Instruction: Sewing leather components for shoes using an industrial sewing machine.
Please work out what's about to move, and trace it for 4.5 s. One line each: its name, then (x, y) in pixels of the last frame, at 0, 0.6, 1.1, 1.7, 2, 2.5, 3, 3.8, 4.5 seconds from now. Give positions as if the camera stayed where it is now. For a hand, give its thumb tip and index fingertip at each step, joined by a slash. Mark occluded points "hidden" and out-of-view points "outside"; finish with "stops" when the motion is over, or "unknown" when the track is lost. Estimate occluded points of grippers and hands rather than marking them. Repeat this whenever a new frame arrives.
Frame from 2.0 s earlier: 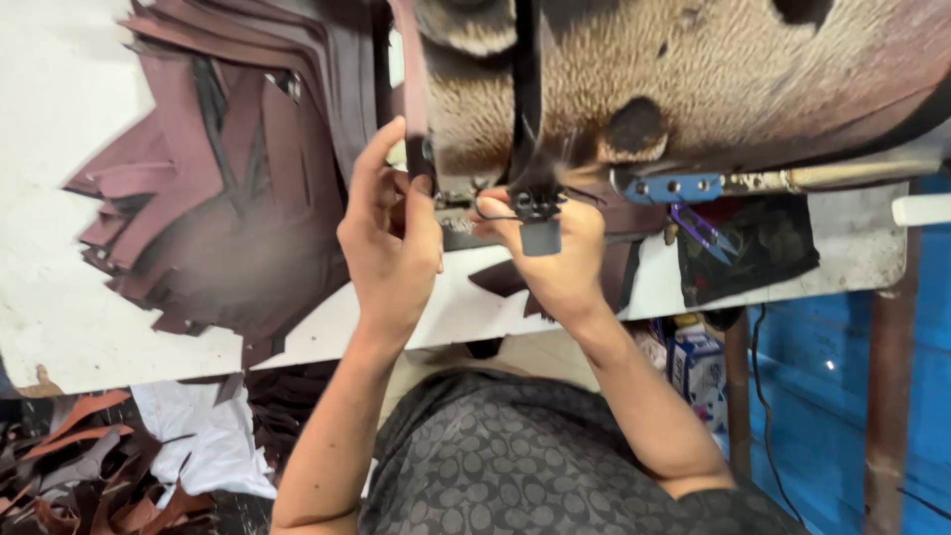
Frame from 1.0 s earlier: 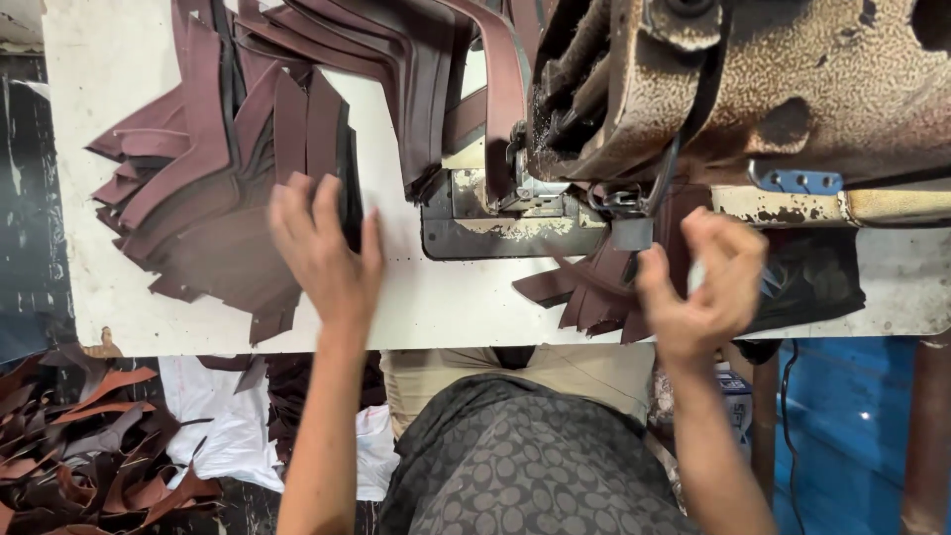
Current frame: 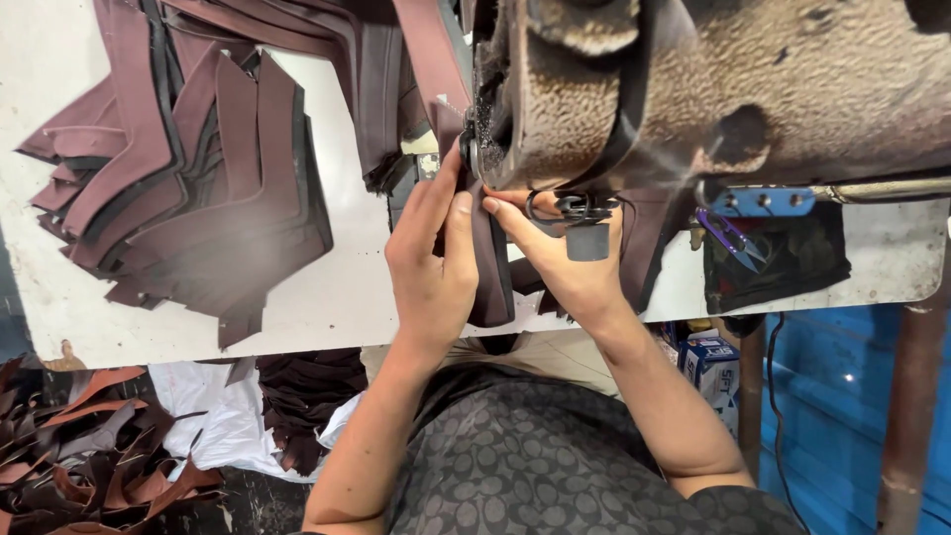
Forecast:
angled maroon leather strip: (487, 275) (459, 227) (438, 152) (458, 158) (457, 154) (442, 89) (446, 77) (444, 62) (444, 62)
angled maroon leather strip: hidden hidden hidden hidden hidden hidden (653, 208) (500, 291) (463, 240)
left hand: (463, 200)/(455, 146) (456, 227)/(448, 171) (461, 147)/(470, 128) (463, 184)/(465, 155) (470, 223)/(444, 165) (460, 254)/(432, 193) (455, 186)/(444, 119) (469, 220)/(457, 160) (457, 237)/(452, 183)
right hand: (498, 208)/(498, 186) (503, 201)/(499, 191) (510, 203)/(505, 180) (499, 201)/(499, 186) (501, 205)/(499, 190) (531, 205)/(537, 187) (618, 207)/(650, 175) (506, 209)/(504, 194) (501, 209)/(498, 192)

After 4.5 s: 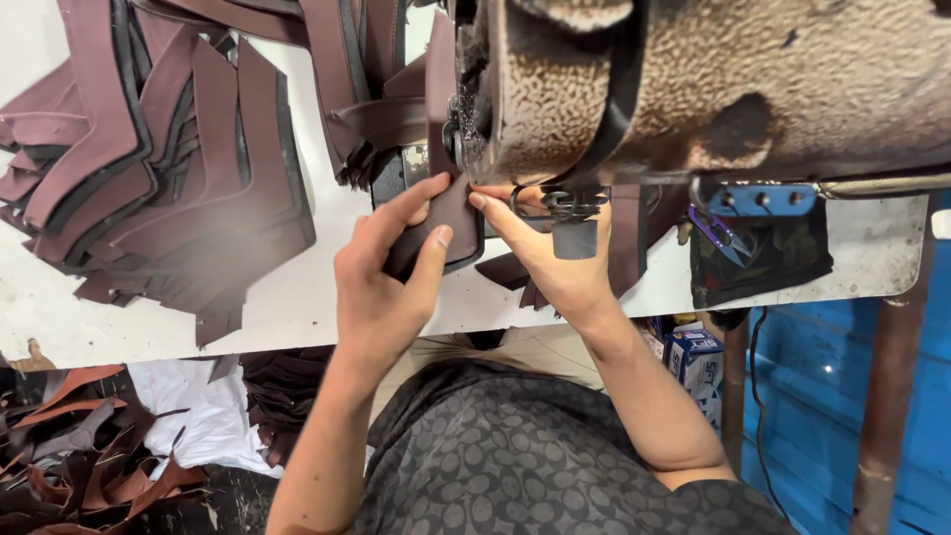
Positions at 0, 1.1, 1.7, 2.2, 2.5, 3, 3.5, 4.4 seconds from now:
angled maroon leather strip: (449, 238) (435, 145) (433, 101) (426, 16) (393, 106) (422, 77) (422, 77) hidden
angled maroon leather strip: hidden hidden hidden hidden hidden (489, 280) (482, 293) (423, 183)
left hand: (442, 234)/(436, 179) (437, 174)/(442, 146) (461, 281)/(425, 220) (447, 231)/(419, 166) (442, 181)/(421, 104) (465, 260)/(422, 199) (453, 203)/(442, 148) (434, 172)/(433, 133)
right hand: (488, 205)/(485, 187) (484, 196)/(481, 178) (487, 200)/(483, 186) (601, 184)/(602, 174) (603, 170)/(616, 158) (489, 298)/(527, 246) (486, 201)/(484, 180) (483, 202)/(486, 198)

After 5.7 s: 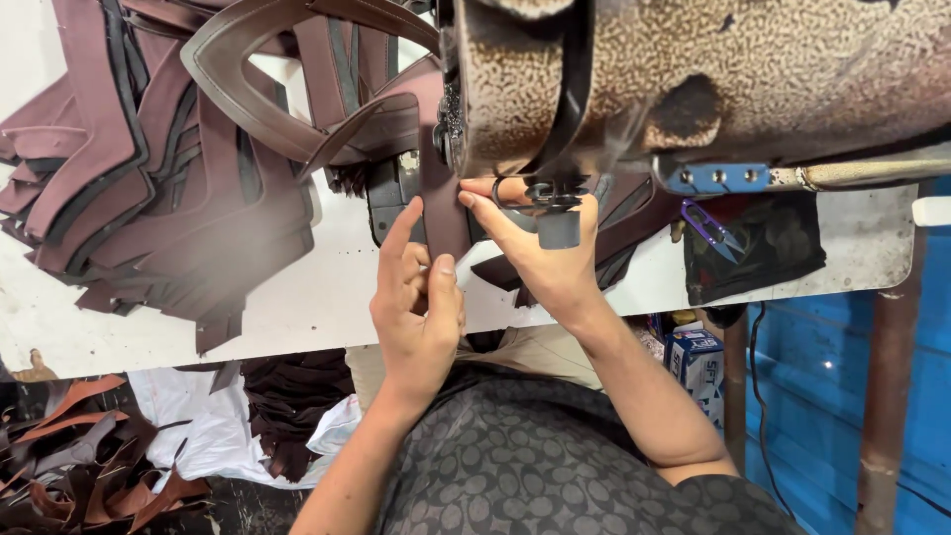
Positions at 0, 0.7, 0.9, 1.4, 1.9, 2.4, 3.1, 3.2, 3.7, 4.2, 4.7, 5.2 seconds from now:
small stack of maroon leather pieces: (614, 235) (614, 235) (614, 235) (614, 235) (577, 213) (572, 257) (607, 237) (608, 237) (621, 255) (640, 255) (638, 284) (638, 284)
bunch of stitched maroon leather pieces: (327, 52) (327, 52) (294, 13) hidden hidden hidden hidden hidden hidden hidden hidden hidden
angled maroon leather strip: (426, 97) (407, 94) (408, 58) (411, 158) (440, 135) stops
angled maroon leather strip: hidden hidden hidden hidden hidden hidden hidden hidden hidden (648, 191) (504, 368) (486, 331)
left hand: (448, 258)/(415, 197) (414, 160)/(398, 107) (408, 97)/(359, 53) (405, 182)/(393, 116) (435, 277)/(424, 253) (430, 272)/(424, 250) (444, 272)/(441, 255) (462, 281)/(457, 263) (629, 305)/(591, 245) (546, 350)/(535, 301) (507, 368)/(494, 326) (461, 268)/(446, 203)
right hand: (476, 206)/(471, 182) (507, 331)/(498, 317) outside outside (610, 177)/(663, 129) (595, 190)/(605, 156) (603, 183)/(644, 127) (585, 193)/(648, 120) (587, 207)/(619, 110) (621, 195)/(652, 151) (511, 368)/(536, 315) (496, 240)/(490, 216)

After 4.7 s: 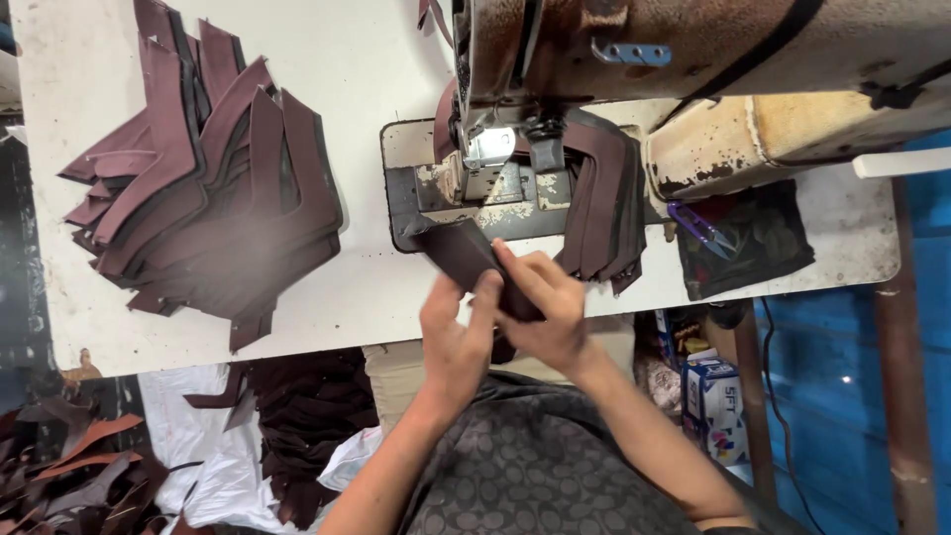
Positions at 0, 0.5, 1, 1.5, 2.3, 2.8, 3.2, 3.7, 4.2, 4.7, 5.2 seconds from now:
angled maroon leather strip: (490, 282) (467, 232) (476, 220) (457, 193) (434, 108) (442, 126) (446, 95) (446, 138) (428, 70) (432, 44) (432, 44)
angled maroon leather strip: hidden hidden hidden hidden hidden hidden hidden hidden (577, 242) (491, 232) (482, 256)
left hand: (493, 283)/(481, 246) (453, 204)/(440, 151) (455, 188)/(442, 138) (453, 227)/(445, 180) (443, 160)/(448, 145) (456, 181)/(448, 142) (467, 255)/(434, 207) (442, 209)/(421, 155) (441, 172)/(434, 143) (476, 225)/(448, 173) (454, 193)/(445, 149)
right hand: (497, 288)/(513, 230) (482, 187)/(477, 170) (483, 187)/(483, 180) (487, 187)/(483, 180) (492, 177)/(481, 175) (479, 188)/(481, 180) (483, 188)/(486, 187) (572, 205)/(572, 203) (558, 215)/(592, 178) (497, 268)/(514, 210) (483, 190)/(482, 184)

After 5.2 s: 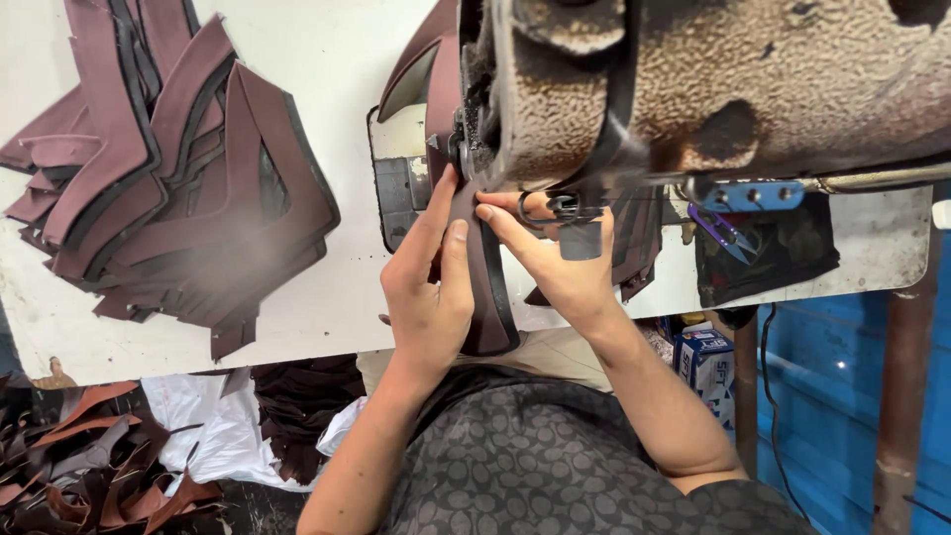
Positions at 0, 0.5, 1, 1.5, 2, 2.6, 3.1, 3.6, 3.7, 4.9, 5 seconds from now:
angled maroon leather strip: (490, 305) (483, 285) (442, 203) (424, 161) (437, 155) (426, 66) (384, 102) (391, 90) stops
angled maroon leather strip: hidden hidden hidden hidden hidden hidden hidden (501, 308) (504, 318) (475, 289) (471, 287)
left hand: (457, 223)/(447, 169) (464, 265)/(451, 205) (449, 209)/(447, 160) (441, 161)/(450, 147) (461, 197)/(453, 156) (457, 266)/(434, 209) (441, 192)/(421, 131) (466, 259)/(434, 202) (466, 251)/(446, 193) (464, 283)/(449, 226) (463, 277)/(449, 220)
right hand: (493, 214)/(492, 204) (496, 209)/(499, 204) (499, 209)/(499, 197) (505, 201)/(495, 196) (496, 208)/(495, 197) (520, 188)/(526, 181) (599, 171)/(606, 147) (505, 243)/(516, 205) (503, 224)/(503, 197) (495, 211)/(489, 189) (497, 211)/(490, 190)

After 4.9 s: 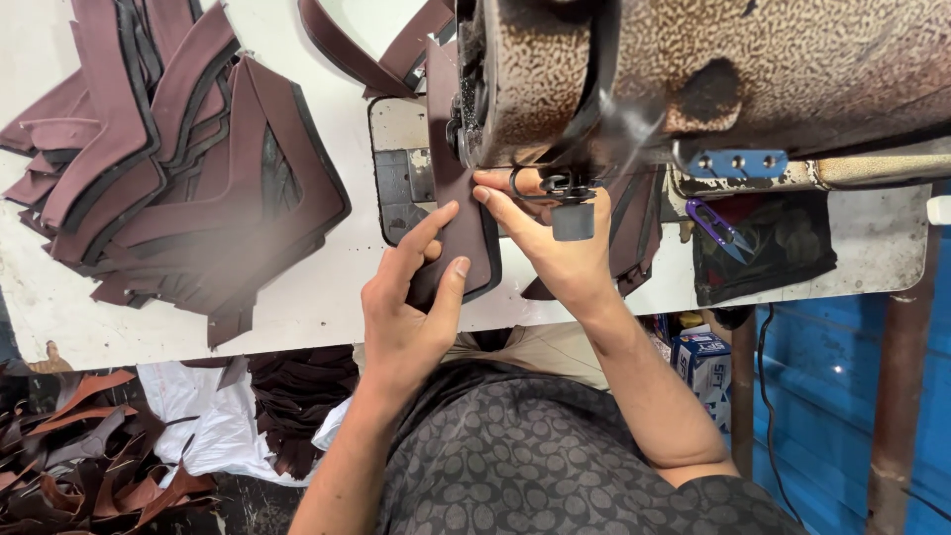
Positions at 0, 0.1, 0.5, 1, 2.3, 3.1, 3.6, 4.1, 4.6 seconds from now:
angled maroon leather strip: (468, 267) (465, 265) (440, 199) (437, 115) (442, 69) (413, 81) stops
angled maroon leather strip: hidden hidden hidden hidden hidden (487, 301) (477, 269) (427, 195) (421, 116)
left hand: (460, 268)/(445, 210) (459, 261)/(445, 203) (442, 184)/(440, 138) (447, 162)/(454, 146) (447, 201)/(423, 133) (456, 229)/(444, 177) (459, 213)/(440, 150) (437, 184)/(438, 142) (440, 159)/(446, 141)
right hand: (491, 196)/(486, 174) (494, 196)/(487, 175) (487, 199)/(489, 184) (498, 192)/(491, 185) (626, 159)/(633, 137) (490, 212)/(491, 185) (491, 203)/(491, 190) (484, 200)/(486, 190) (494, 192)/(485, 186)

